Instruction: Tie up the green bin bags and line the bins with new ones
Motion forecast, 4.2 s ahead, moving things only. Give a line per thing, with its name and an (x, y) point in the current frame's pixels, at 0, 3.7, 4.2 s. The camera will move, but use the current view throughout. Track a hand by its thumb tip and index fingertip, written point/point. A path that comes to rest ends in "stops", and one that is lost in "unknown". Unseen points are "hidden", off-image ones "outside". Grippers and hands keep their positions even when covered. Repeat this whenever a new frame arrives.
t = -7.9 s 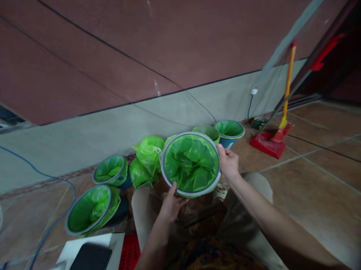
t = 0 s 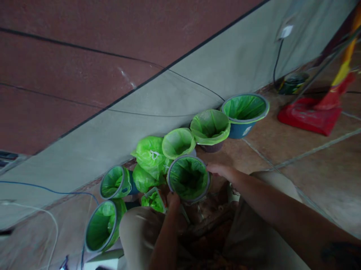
round waste bin with green liner: (188, 179) (183, 188) (183, 190)
grey plastic bin rim ring: (188, 178) (183, 187) (183, 189)
right hand: (203, 172)/(203, 173) (198, 180)/(200, 182) (199, 182)/(200, 183)

